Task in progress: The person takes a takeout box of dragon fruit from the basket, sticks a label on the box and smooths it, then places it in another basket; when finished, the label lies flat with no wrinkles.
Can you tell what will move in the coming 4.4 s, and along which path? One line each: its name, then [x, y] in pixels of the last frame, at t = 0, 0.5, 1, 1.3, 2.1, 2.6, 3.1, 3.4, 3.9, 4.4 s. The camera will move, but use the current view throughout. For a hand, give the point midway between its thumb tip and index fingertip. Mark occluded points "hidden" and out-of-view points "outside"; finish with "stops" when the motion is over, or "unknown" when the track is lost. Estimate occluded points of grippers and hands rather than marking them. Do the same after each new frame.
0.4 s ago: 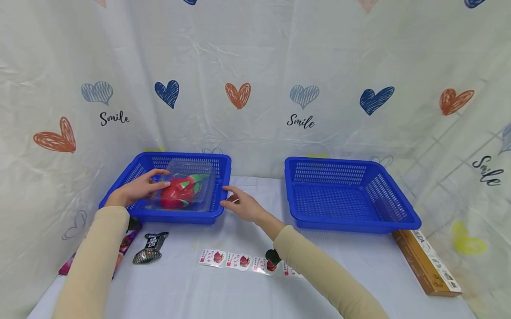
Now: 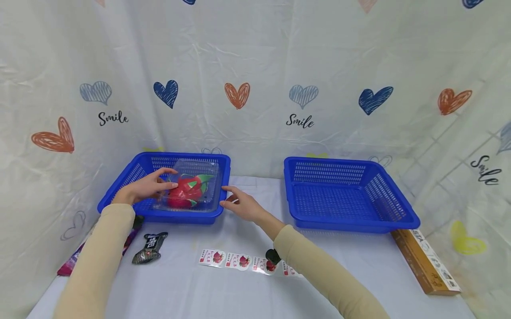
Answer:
clear plastic takeout box of dragon fruit: [188, 187] [188, 187] [188, 184] [187, 182] [195, 169] [197, 167] [206, 164] [215, 164] [229, 169] [237, 173]
left hand: [183, 179] [182, 178] [182, 176] [180, 171] [185, 157] [187, 154] [194, 152] [204, 154] [218, 161] [227, 166]
right hand: [227, 195] [227, 195] [227, 194] [227, 195] [236, 177] [230, 170] [236, 165] [247, 164] [261, 170] [270, 177]

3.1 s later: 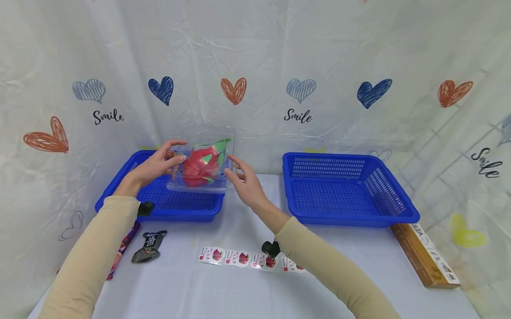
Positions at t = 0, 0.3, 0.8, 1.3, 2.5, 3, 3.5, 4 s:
clear plastic takeout box of dragon fruit: [203, 162] [212, 161] [227, 166] [235, 171] [247, 180] [247, 185] [246, 187] [247, 190]
left hand: [191, 150] [201, 152] [216, 158] [224, 163] [236, 174] [236, 181] [235, 183] [235, 185]
right hand: [233, 162] [244, 162] [258, 167] [267, 174] [280, 183] [278, 187] [279, 190] [278, 195]

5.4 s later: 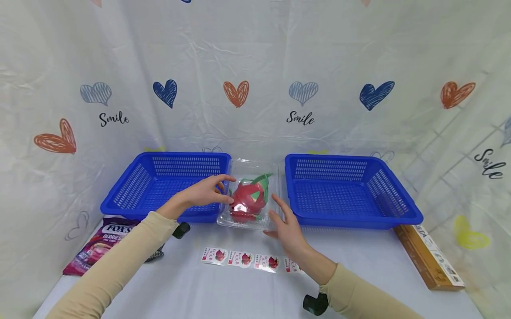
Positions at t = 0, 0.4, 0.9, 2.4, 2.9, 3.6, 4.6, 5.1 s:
clear plastic takeout box of dragon fruit: [249, 196] [250, 196] [257, 207] stops
left hand: [241, 192] [241, 186] [238, 184] [233, 196] [257, 228] [302, 274] [318, 268] [320, 267]
right hand: [278, 203] [281, 206] [288, 213] [286, 209] [301, 226] [340, 255] [337, 268] [338, 269]

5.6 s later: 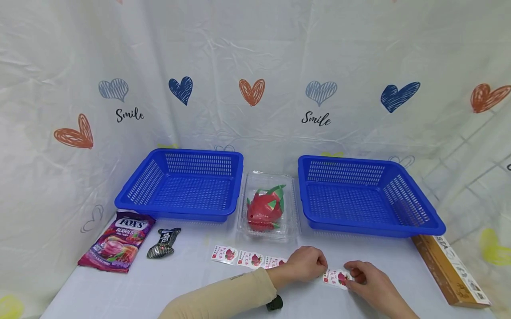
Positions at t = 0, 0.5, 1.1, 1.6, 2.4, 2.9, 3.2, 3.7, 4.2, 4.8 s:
white dragon fruit label sticker: [337, 277] [337, 276] [337, 275] [337, 274] [339, 277] [336, 276] [334, 277] [335, 277] [337, 277] [337, 264]
right hand: [353, 277] [353, 277] [355, 277] [355, 276] [357, 269] [340, 271] [340, 275] [344, 276] [345, 272] [348, 258]

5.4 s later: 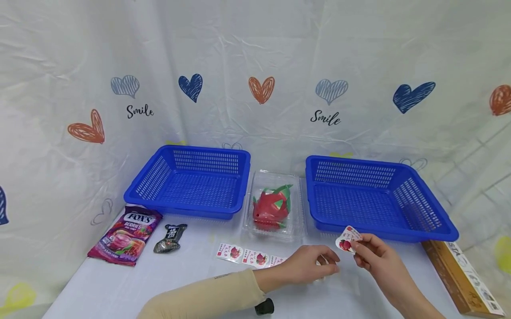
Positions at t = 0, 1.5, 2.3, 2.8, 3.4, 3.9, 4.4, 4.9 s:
white dragon fruit label sticker: [348, 240] [332, 235] [318, 222] [312, 219] [313, 221] [314, 203] [300, 198] [287, 196]
left hand: [346, 268] [335, 241] [320, 214] [317, 213] [315, 209] [311, 198] [304, 196] [292, 196]
right hand: [359, 243] [341, 244] [339, 225] [329, 222] [324, 219] [324, 202] [311, 196] [299, 195]

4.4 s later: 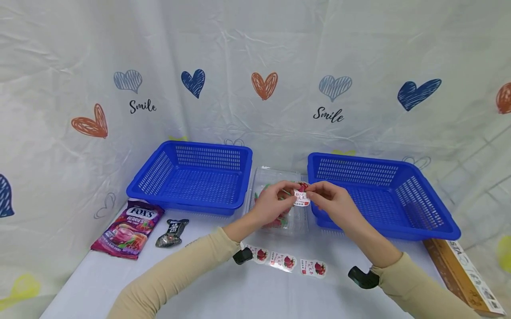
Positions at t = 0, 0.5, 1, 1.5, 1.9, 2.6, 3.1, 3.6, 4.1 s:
white dragon fruit label sticker: [302, 195] [289, 193] [281, 192] stops
left hand: [306, 193] [294, 193] [285, 192] stops
right hand: [313, 193] [300, 192] [292, 192] stops

